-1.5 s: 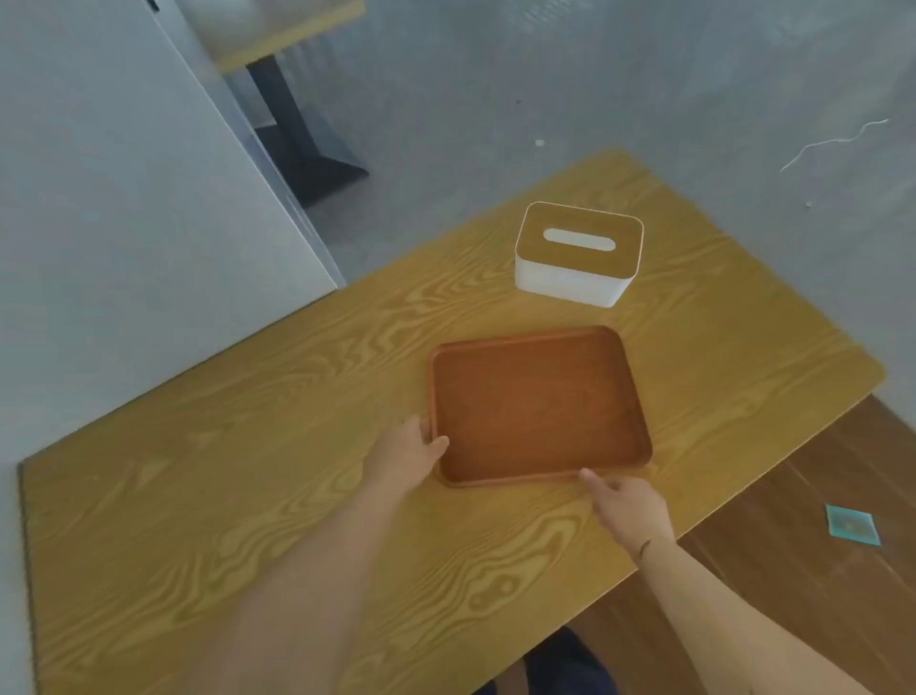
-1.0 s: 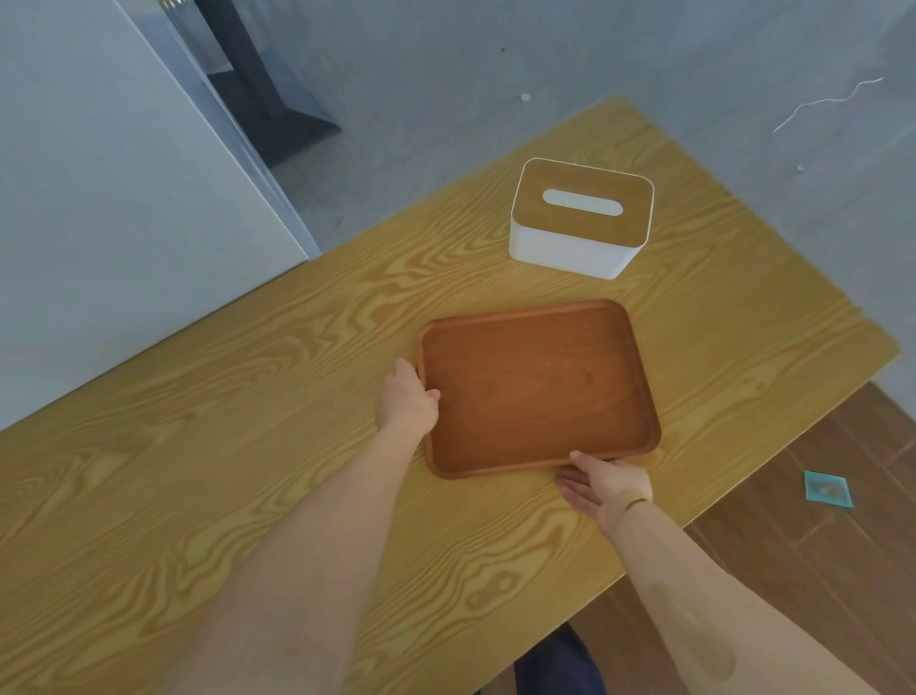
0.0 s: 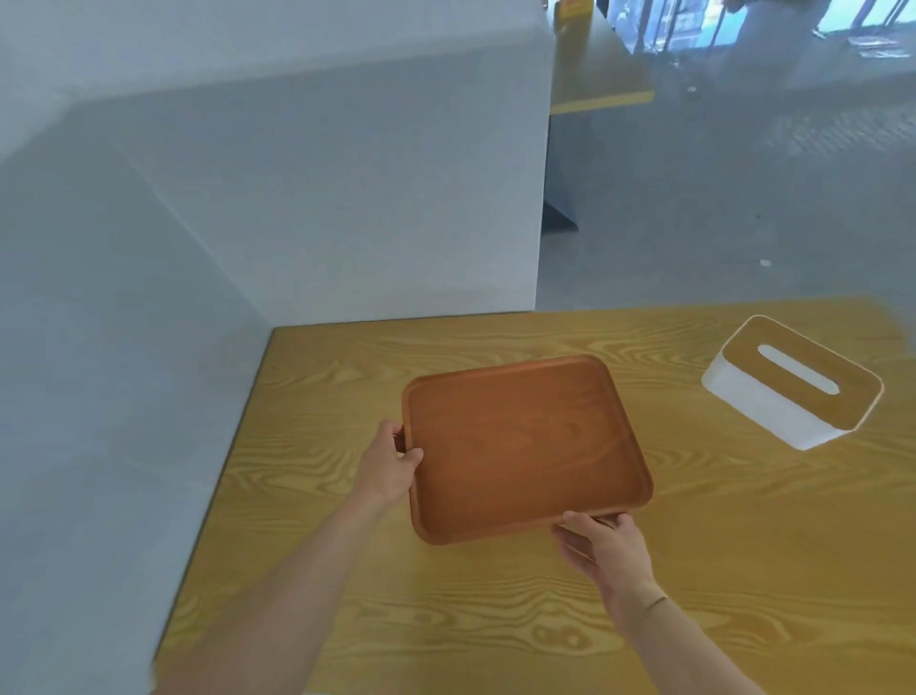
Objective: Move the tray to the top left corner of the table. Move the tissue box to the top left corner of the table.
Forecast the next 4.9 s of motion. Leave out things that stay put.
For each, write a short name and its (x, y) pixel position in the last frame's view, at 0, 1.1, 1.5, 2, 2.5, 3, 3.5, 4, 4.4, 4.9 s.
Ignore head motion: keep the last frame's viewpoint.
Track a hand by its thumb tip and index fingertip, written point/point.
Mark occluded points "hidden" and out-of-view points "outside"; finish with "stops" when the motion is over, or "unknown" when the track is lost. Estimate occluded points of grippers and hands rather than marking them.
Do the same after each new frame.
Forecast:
brown wooden tray: (524, 447) (446, 371) (459, 357) stops
left hand: (414, 449)/(405, 436) (374, 378)/(370, 370) (390, 357)/(387, 348) (394, 360)/(388, 355) (398, 358)/(389, 351) (396, 402)/(389, 393) (416, 427)/(418, 410) (587, 542)/(580, 508) (702, 603)/(690, 563) (736, 492)/(723, 464)
right hand: (559, 515)/(575, 509) (468, 413)/(484, 412) (477, 402)/(487, 405) (485, 405)/(489, 416) (491, 407)/(497, 417) (493, 418)/(499, 420) (521, 441)/(530, 437) (781, 656)/(784, 626) outside (914, 579)/(912, 547)

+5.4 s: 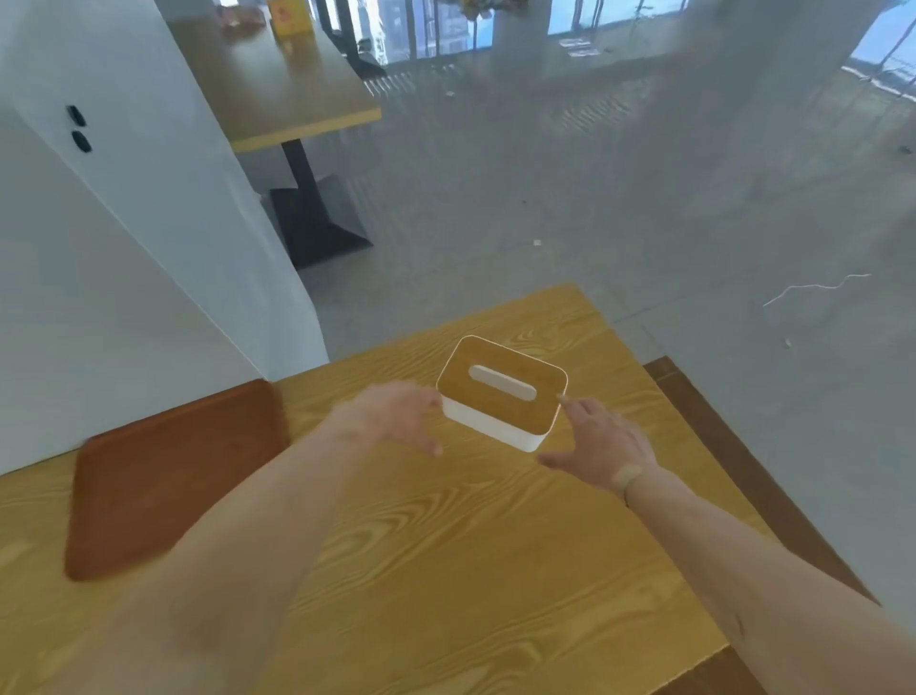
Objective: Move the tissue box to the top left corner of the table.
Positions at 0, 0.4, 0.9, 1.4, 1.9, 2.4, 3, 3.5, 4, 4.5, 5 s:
white tissue box with wooden lid: (501, 390) (498, 396) (496, 401) (428, 434) (212, 604) outside outside outside outside outside outside
left hand: (445, 443)/(446, 395) (472, 423)/(500, 336) (468, 426)/(500, 339) (418, 491)/(391, 386) outside/(112, 594) outside outside outside outside outside outside
right hand: (533, 450)/(560, 385) (505, 429)/(541, 346) (508, 434)/(528, 344) (460, 472)/(424, 369) (250, 664)/(147, 554) outside outside outside outside outside outside

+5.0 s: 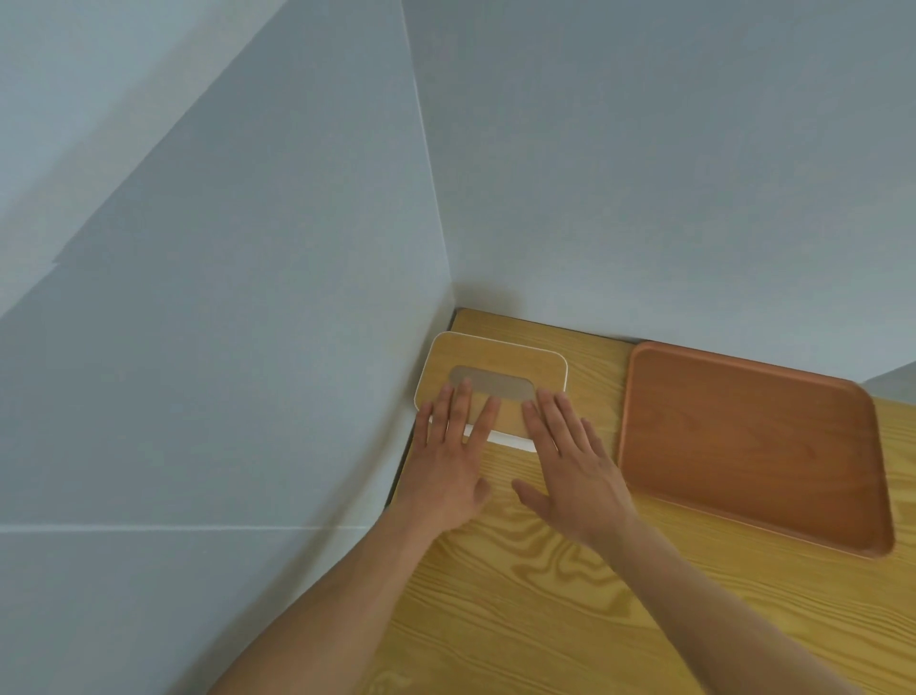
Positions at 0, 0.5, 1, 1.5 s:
white tissue box with wooden lid: (491, 388) (496, 338) (498, 330) (500, 332)
left hand: (483, 475)/(490, 394) (479, 425)/(497, 341) (479, 419)/(499, 332) (496, 401)/(499, 322)
right hand: (513, 475)/(532, 398) (525, 425)/(534, 344) (530, 415)/(535, 334) (530, 394)/(536, 327)

